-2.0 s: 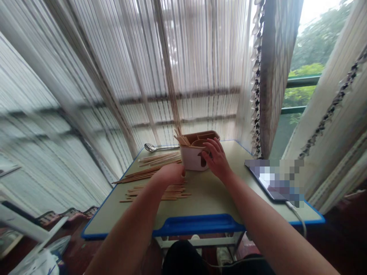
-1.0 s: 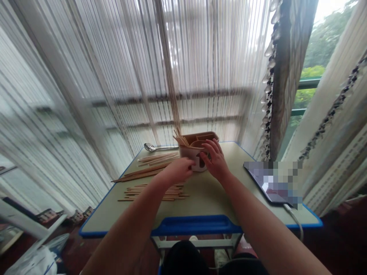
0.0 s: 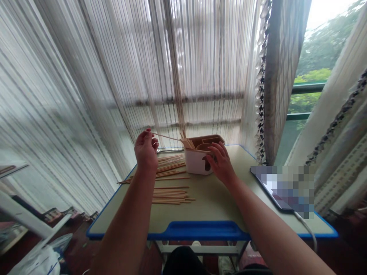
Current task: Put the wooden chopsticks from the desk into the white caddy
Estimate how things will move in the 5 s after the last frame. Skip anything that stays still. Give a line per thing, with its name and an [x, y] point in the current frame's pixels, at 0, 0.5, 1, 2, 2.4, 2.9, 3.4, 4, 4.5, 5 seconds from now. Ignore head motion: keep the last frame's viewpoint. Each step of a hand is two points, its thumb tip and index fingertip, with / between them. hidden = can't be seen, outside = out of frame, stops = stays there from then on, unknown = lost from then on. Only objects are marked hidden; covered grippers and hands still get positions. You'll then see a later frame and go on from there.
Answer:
wooden chopstick: [172, 179] [172, 179] hidden hidden [187, 158] [164, 131] [185, 142] hidden hidden hidden
left hand: [151, 131]/[150, 131] [182, 145]/[183, 142] [180, 176]/[184, 175] [188, 173]/[189, 175] [180, 143]/[180, 143] [141, 133]/[140, 134] [179, 142]/[180, 142] [181, 167]/[181, 166] [178, 190]/[181, 189] [185, 162]/[186, 163]

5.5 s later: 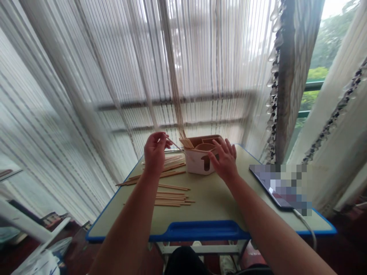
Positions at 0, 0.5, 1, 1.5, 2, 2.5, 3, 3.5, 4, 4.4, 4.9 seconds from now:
wooden chopstick: [177, 147] [172, 138] hidden hidden hidden hidden hidden hidden hidden hidden hidden
wooden chopstick: [171, 187] [171, 187] [171, 187] [176, 175] [180, 164] [184, 152] [171, 132] [167, 137] [168, 138] [174, 141] [185, 147]
left hand: [166, 136]/[165, 135] [154, 132]/[152, 131] [180, 159]/[180, 158] [187, 194]/[188, 192] [186, 194]/[188, 193] [175, 142]/[174, 142] [155, 131]/[153, 132] [149, 134]/[148, 135] [144, 134]/[145, 135] [157, 134]/[155, 135] [183, 144]/[183, 143]
right hand: [209, 153]/[212, 141] [211, 153]/[211, 145] [218, 151]/[220, 141] stops

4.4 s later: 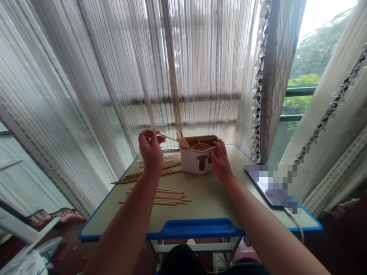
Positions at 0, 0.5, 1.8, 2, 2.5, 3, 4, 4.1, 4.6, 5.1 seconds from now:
wooden chopstick: [170, 138] [181, 145] hidden hidden hidden hidden hidden hidden hidden hidden
wooden chopstick: [166, 190] [166, 190] [194, 155] [183, 137] [174, 139] hidden hidden hidden hidden hidden
wooden chopstick: hidden hidden [170, 188] [170, 188] [170, 188] [170, 188] hidden hidden [177, 147] [177, 139]
left hand: [154, 131]/[153, 132] [179, 143]/[180, 141] [178, 143]/[177, 142] [155, 131]/[152, 132] [162, 135]/[164, 133] [180, 170]/[182, 171] [190, 182]/[191, 182] [192, 181]/[193, 181] [168, 138]/[169, 136] [160, 134]/[159, 129]

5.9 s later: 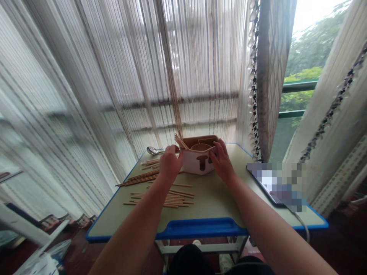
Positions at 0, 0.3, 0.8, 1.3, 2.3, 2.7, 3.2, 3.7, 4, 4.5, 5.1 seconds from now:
wooden chopstick: [175, 185] [175, 185] [196, 174] [173, 137] hidden hidden hidden hidden hidden hidden hidden
wooden chopstick: hidden hidden hidden hidden hidden hidden [184, 194] [191, 191] [209, 157] [178, 140] hidden
left hand: [181, 155]/[180, 152] [181, 181]/[183, 181] [196, 175]/[198, 176] [166, 137]/[164, 138] [191, 191]/[190, 190] [191, 195]/[191, 194] [187, 195]/[191, 196] [198, 186]/[199, 187] [187, 147]/[187, 145] [169, 138]/[169, 137] [182, 150]/[180, 149]

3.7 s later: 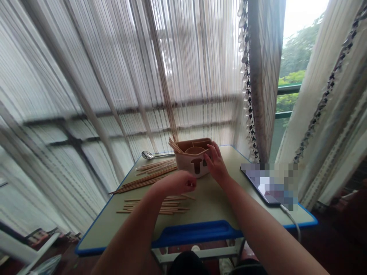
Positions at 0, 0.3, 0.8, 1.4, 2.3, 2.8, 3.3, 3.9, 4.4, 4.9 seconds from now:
wooden chopstick: [186, 196] [201, 161] [171, 144] hidden hidden hidden hidden hidden hidden hidden
wooden chopstick: hidden [177, 194] [177, 194] [177, 194] [186, 192] [188, 189] [166, 142] [168, 142] [146, 136] [180, 146]
left hand: [193, 190]/[194, 190] [179, 151]/[180, 150] [161, 143]/[162, 142] [176, 154]/[174, 153] [182, 195]/[186, 194] [186, 191]/[189, 191] [160, 142]/[158, 141] [167, 141]/[167, 141] [147, 135]/[146, 135] [168, 153]/[167, 150]

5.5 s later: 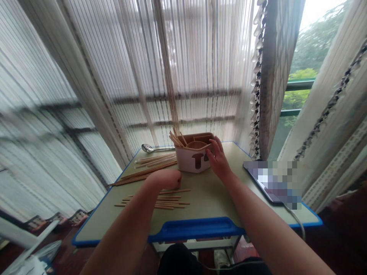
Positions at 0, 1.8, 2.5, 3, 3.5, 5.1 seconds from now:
white caddy with brown interior: [194, 154] [194, 154] [194, 154] [209, 155] [207, 154] [197, 152]
wooden chopstick: hidden [158, 132] [190, 134] [190, 134] [190, 134] hidden
left hand: [178, 184]/[178, 186] [156, 134]/[156, 134] [164, 136]/[163, 129] [171, 153]/[171, 151] [173, 154]/[172, 157] [164, 176]/[164, 174]
right hand: [208, 150]/[209, 140] [209, 150]/[210, 140] [208, 150]/[209, 140] [224, 145]/[226, 141] [222, 146]/[224, 142] [209, 150]/[215, 138]

